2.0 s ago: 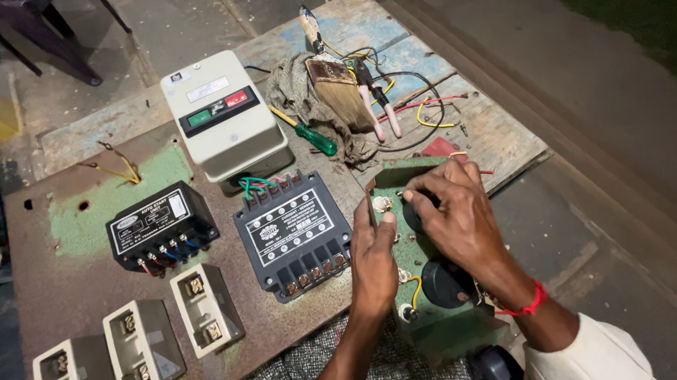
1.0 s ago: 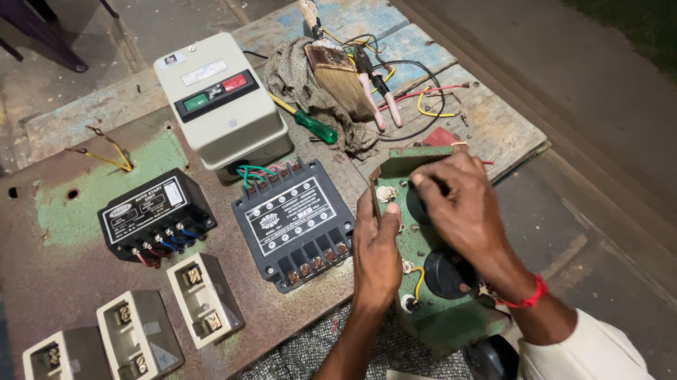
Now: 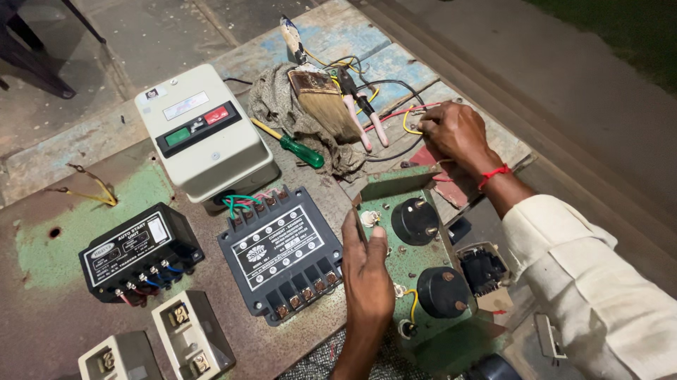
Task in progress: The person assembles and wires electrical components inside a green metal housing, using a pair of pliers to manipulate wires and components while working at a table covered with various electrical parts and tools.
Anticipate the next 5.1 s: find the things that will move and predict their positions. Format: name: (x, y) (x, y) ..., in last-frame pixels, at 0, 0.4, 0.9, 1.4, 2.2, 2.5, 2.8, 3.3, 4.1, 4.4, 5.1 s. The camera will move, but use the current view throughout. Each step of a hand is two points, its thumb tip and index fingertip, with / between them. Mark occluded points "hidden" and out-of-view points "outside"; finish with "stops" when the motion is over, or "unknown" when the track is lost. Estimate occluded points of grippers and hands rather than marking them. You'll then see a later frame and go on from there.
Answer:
green metal housing with two black meters: (425, 262) (424, 265) (422, 272) stops
left hand: (376, 229)/(359, 205) (375, 231)/(358, 207) (375, 235)/(360, 205) (375, 236)/(359, 208) (377, 239)/(362, 203) (378, 238)/(368, 207) (378, 239)/(367, 207) (378, 237)/(362, 209) (378, 239)/(363, 210) (376, 240)/(359, 209) (381, 242)/(365, 210)
right hand: (422, 124)/(425, 119) (422, 125)/(424, 125) (405, 216)/(407, 205) (392, 217)/(394, 209) (391, 219)/(395, 212) (391, 217)/(394, 207) (390, 218)/(393, 206) (387, 217)/(397, 207) (389, 222)/(398, 203) (386, 218)/(398, 206) (393, 216)/(401, 210)

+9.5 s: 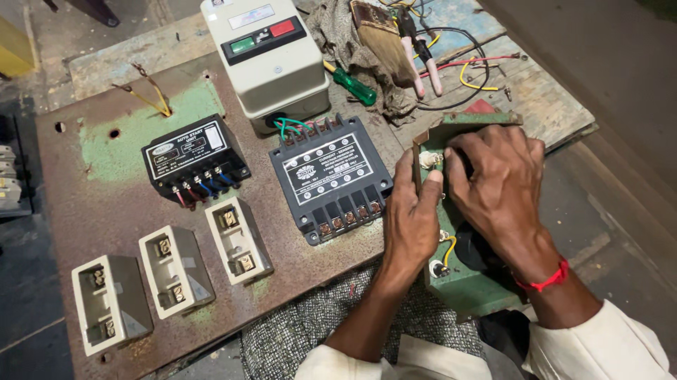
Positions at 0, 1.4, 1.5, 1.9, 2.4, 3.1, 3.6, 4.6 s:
left hand: (436, 173)/(424, 144) (439, 173)/(420, 144) (439, 175)/(420, 146) (438, 174)/(415, 145) (436, 176)/(417, 146) (435, 175)/(418, 146) (435, 172)/(412, 145) (451, 172)/(430, 138)
right hand: (449, 155)/(457, 147) (452, 155)/(465, 146) (452, 155)/(462, 145) (451, 154)/(461, 147) (450, 151)/(461, 149) (449, 154)/(456, 148) (447, 153)/(454, 146) (466, 148)/(481, 148)

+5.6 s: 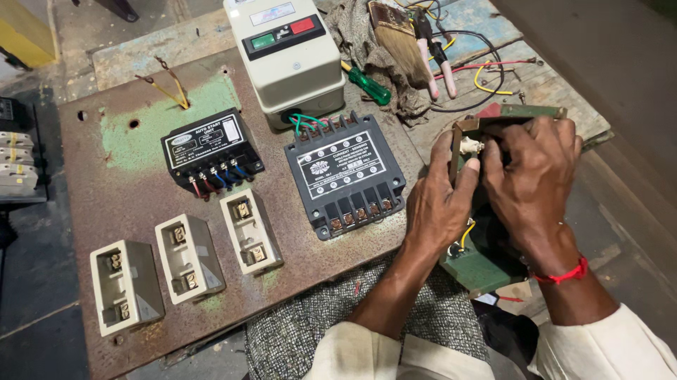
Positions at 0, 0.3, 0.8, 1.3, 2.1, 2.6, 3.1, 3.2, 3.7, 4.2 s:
green metal housing with two black meters: (495, 201) (495, 203) (495, 203) (499, 208) (508, 210) (507, 207) (502, 219) stops
left hand: (473, 164)/(446, 129) (472, 166)/(444, 133) (472, 167)/(444, 133) (475, 169)/(451, 131) (487, 166)/(466, 152) (489, 166)/(465, 155) (506, 185)/(483, 170) stops
right hand: (492, 148)/(501, 143) (488, 143)/(501, 144) (487, 146)/(496, 147) (491, 150)/(499, 144) (490, 158)/(498, 152) (500, 160)/(507, 155) (576, 106)/(572, 95) (565, 100)/(557, 85) (528, 109)/(518, 99) (536, 111)/(529, 103)

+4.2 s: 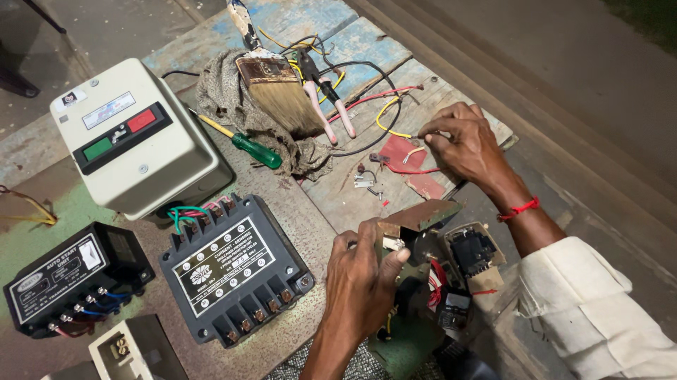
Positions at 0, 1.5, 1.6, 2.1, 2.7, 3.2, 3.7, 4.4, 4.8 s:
green metal housing with two black meters: (408, 281) (405, 280) (404, 282) (402, 280) (400, 282) (392, 280) (382, 267) (386, 260) (388, 255)
left hand: (405, 250)/(382, 231) (403, 250)/(380, 230) (402, 250)/(380, 228) (401, 252)/(378, 223) (400, 250)/(377, 227) (386, 243)/(371, 227) (359, 240)/(350, 231) (353, 239)/(346, 224) (344, 238)/(335, 217)
right hand: (432, 141)/(423, 133) (409, 143)/(409, 139) (414, 141)/(416, 137) (405, 136)/(405, 130) (389, 117)/(390, 106) (343, 145)/(334, 139) (338, 156)/(329, 148) (347, 155)/(342, 151) (342, 152)/(346, 150)

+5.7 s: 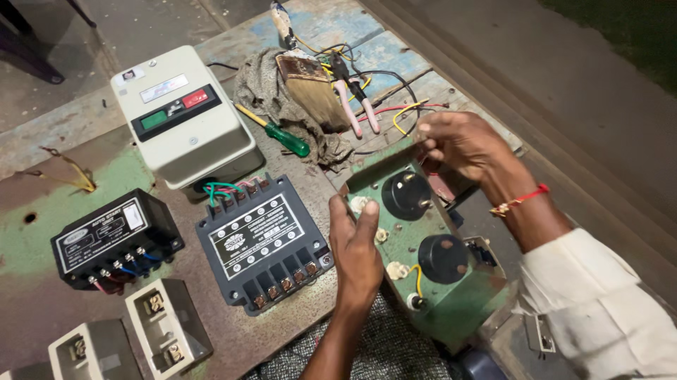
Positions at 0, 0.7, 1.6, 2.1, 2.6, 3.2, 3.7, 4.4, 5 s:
left hand: (372, 202)/(359, 183) (361, 189)/(335, 178) (373, 191)/(364, 165) (371, 190)/(352, 168) (363, 190)/(347, 168) (368, 192)/(361, 167) (364, 191)/(347, 172) (366, 193)/(357, 168) (370, 193)/(364, 168)
right hand: (423, 126)/(420, 127) (442, 147)/(438, 152) (423, 158)/(427, 154) (423, 157)/(427, 156) (464, 142)/(450, 137) (427, 169)/(421, 155) (433, 162)/(423, 151) (428, 171)/(425, 156) (429, 177)/(425, 160)

